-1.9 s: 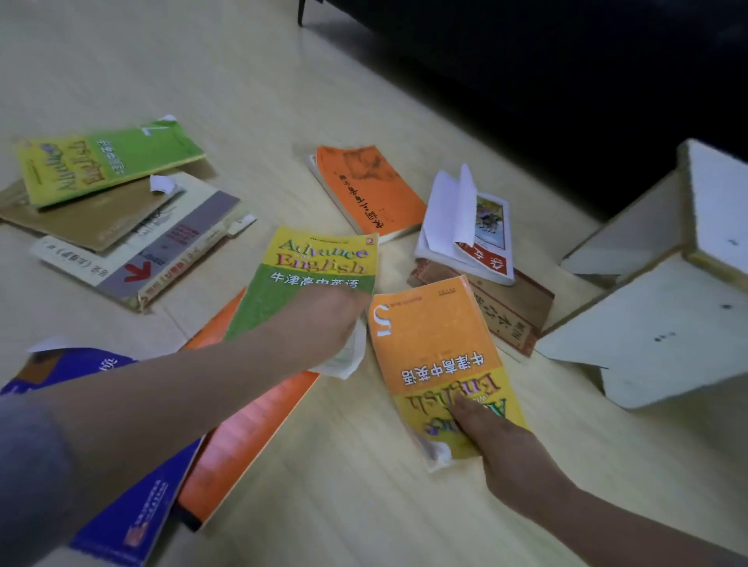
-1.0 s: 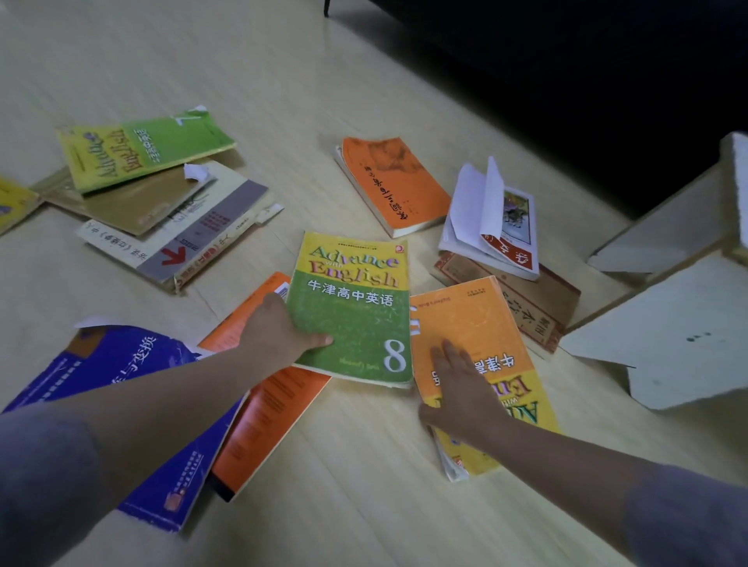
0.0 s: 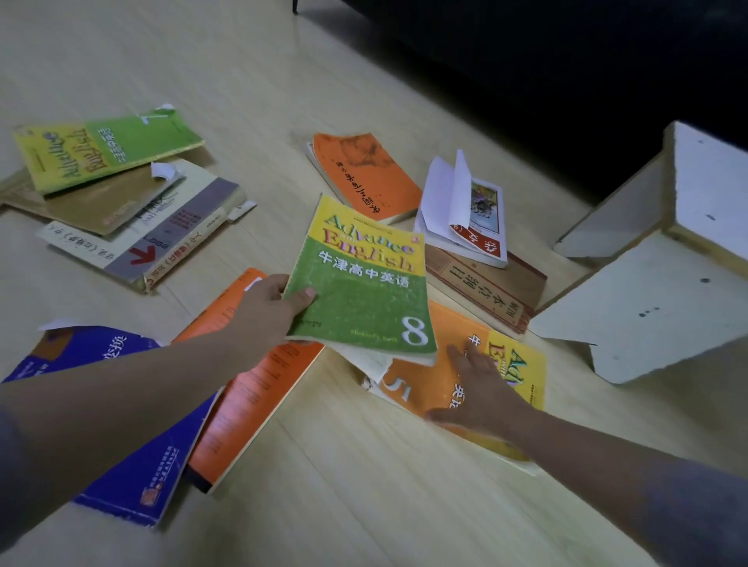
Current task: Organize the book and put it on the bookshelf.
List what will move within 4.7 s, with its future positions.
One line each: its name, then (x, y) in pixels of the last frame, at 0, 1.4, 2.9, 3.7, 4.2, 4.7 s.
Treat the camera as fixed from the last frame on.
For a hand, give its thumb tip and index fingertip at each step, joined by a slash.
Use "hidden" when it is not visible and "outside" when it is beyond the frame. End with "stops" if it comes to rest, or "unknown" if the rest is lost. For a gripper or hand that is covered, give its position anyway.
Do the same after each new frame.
dark green and yellow English textbook 8: (365, 281) (392, 350) (443, 466) (395, 402) stops
orange and yellow English textbook 5: (462, 380) (431, 486) (431, 486) hidden hidden hidden
left hand: (313, 292)/(313, 292) (341, 346)/(340, 345) (373, 411)/(370, 375) (83, 325)/(91, 317) outside outside
right hand: (424, 413)/(449, 341) (429, 382)/(420, 385) (477, 420)/(486, 410) (211, 296)/(208, 292) (110, 267)/(113, 255) (52, 211)/(54, 185)

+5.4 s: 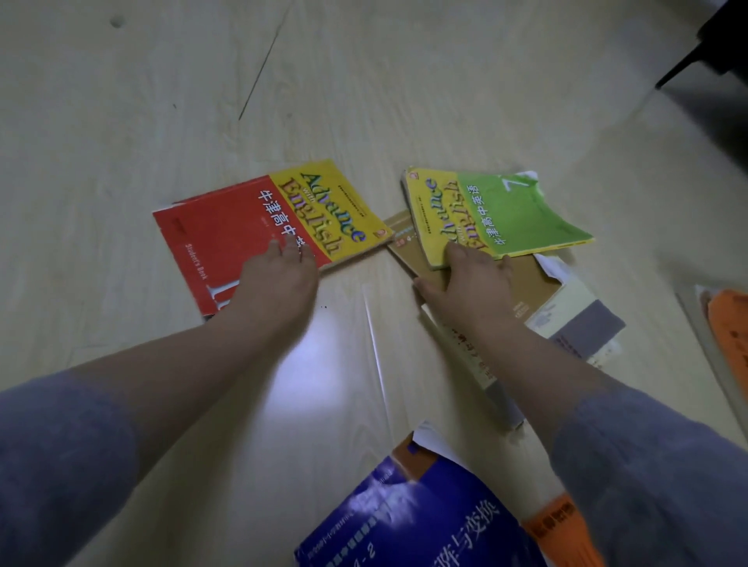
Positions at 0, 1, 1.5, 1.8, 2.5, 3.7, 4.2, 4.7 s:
light green and yellow English textbook 7: (491, 216) (631, 365) (680, 401) (668, 395) outside outside outside outside
red and yellow English textbook 11: (271, 236) (469, 423) (542, 506) (542, 517) outside outside outside outside
olive-gold textbook with folded corners: (479, 271) (661, 403) (594, 383) stops
cream and gray book with red arrow: (543, 333) (679, 481) (710, 499) stops
left hand: (302, 273)/(298, 240) (546, 416)/(520, 437) (618, 435)/(613, 480) (609, 448)/(600, 495) outside outside outside outside
right hand: (419, 276)/(450, 252) (617, 444)/(625, 434) (705, 478)/(710, 460) (653, 447)/(676, 465) outside outside outside outside

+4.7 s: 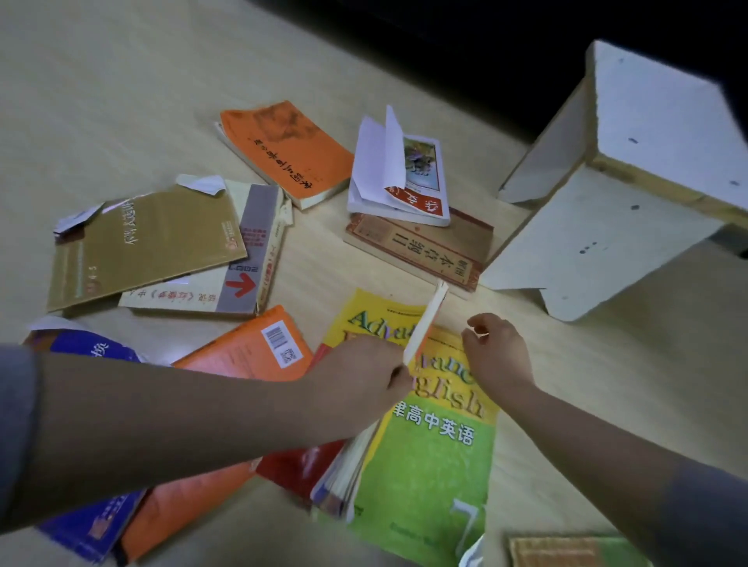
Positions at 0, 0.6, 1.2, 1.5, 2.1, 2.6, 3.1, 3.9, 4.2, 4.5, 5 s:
light green and yellow English textbook 7: (427, 444) (427, 444) (489, 474) (418, 547) (420, 548) (427, 542) (523, 200) (535, 243) (534, 253) (534, 249) (577, 252)
red and yellow English textbook 11: (345, 403) (402, 412) (402, 415) (426, 430) (428, 430) (438, 416) (494, 312) (492, 332) (493, 343) (491, 342) (514, 354)
left hand: (409, 358)/(383, 376) (460, 390)/(431, 410) (375, 335)/(364, 338) (390, 364)/(390, 370) (394, 342)/(373, 355) (426, 352)/(396, 347) (457, 279)/(438, 254) (461, 323)/(441, 276) (447, 336)/(446, 290) (441, 329)/(437, 292) (464, 345)/(477, 305)
right hand: (469, 328)/(469, 318) (501, 344)/(503, 333) (491, 371)/(493, 401) (482, 383)/(476, 398) (472, 396)/(473, 385) (482, 370)/(485, 375) (551, 297)/(542, 286) (511, 350)/(524, 335) (509, 362)/(530, 343) (506, 358)/(531, 344) (519, 387)/(545, 367)

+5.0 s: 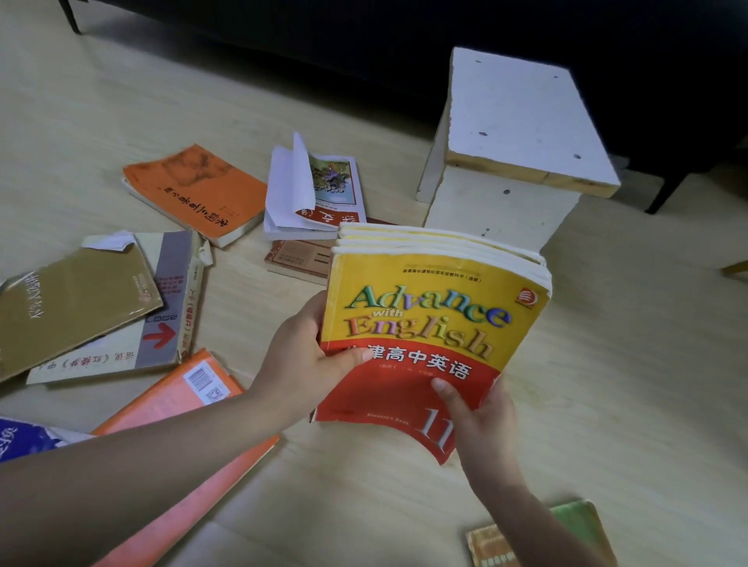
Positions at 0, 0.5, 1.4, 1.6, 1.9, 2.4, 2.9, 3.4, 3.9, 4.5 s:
light green and yellow English textbook 7: (442, 246) (707, 203) outside outside outside hidden hidden hidden hidden hidden
red and yellow English textbook 11: (418, 351) (607, 331) outside outside outside outside outside outside outside outside
left hand: (368, 352)/(363, 312) (558, 321)/(550, 270) outside outside outside outside outside outside outside outside
right hand: (435, 380)/(457, 356) (603, 370)/(637, 349) outside outside outside outside outside outside outside outside

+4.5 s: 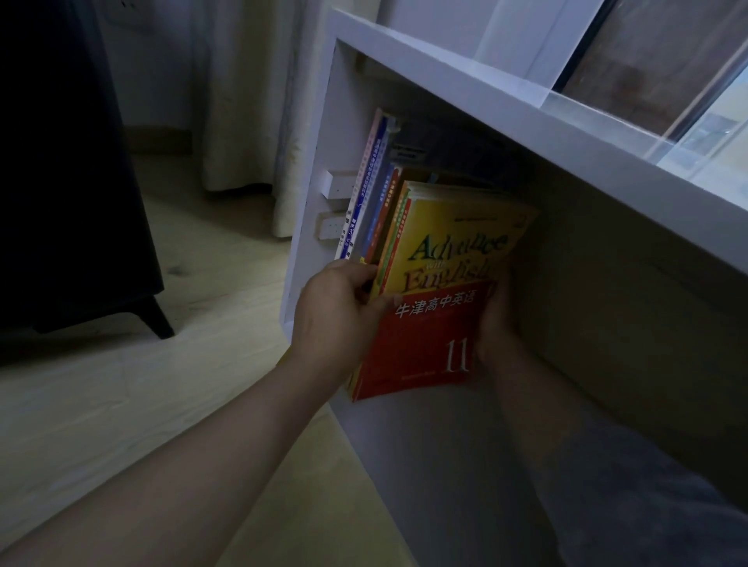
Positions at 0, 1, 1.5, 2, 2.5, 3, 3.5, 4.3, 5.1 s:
light green and yellow English textbook 7: hidden hidden (392, 241) (405, 229) (412, 230) (408, 229) (386, 232) (401, 228) (393, 234)
red and yellow English textbook 11: (438, 298) (427, 299) (427, 306) (426, 287) (431, 287) (427, 288) (429, 274) (431, 277) (429, 271)
left hand: (400, 289)/(387, 269) (389, 288)/(374, 264) (375, 380)/(344, 369) (367, 355)/(334, 354) (368, 354)/(335, 355) (363, 363)/(316, 308) (368, 365)/(325, 344) (361, 362)/(327, 342) (359, 348)/(334, 328)
right hand: (498, 261)/(451, 268) (469, 255)/(430, 269) (453, 252)/(442, 256) (451, 258)/(471, 255) (452, 256)/(449, 255) (451, 238)/(438, 242) (456, 215)/(450, 217) (430, 288)/(450, 320) (421, 289)/(437, 285)

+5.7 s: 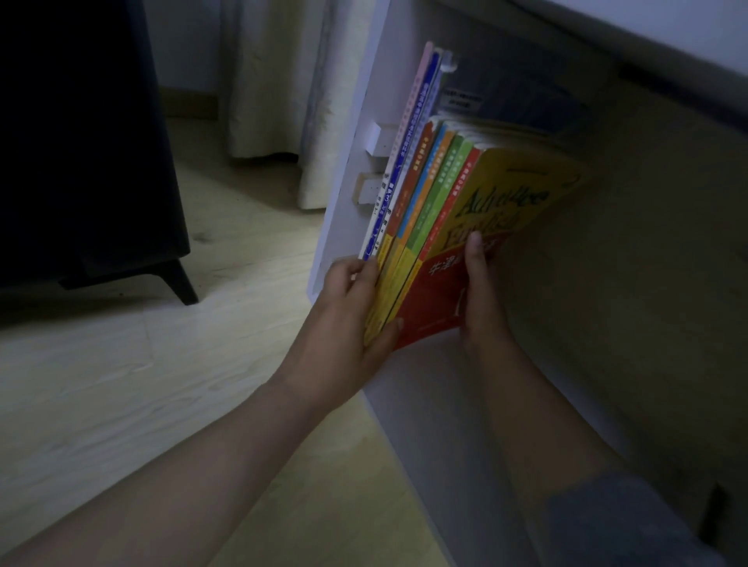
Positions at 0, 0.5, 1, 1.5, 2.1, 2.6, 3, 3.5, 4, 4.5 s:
red and yellow English textbook 11: (473, 248) (474, 245) (473, 247) (472, 249) (450, 276) (450, 276) (450, 276) hidden hidden hidden
left hand: (404, 313)/(381, 251) (402, 311)/(383, 250) (378, 307)/(368, 270) (326, 335)/(318, 306) outside outside unknown
right hand: (459, 234)/(467, 232) (465, 231)/(468, 226) (462, 243)/(472, 240) (457, 298)/(466, 294) outside outside outside unknown

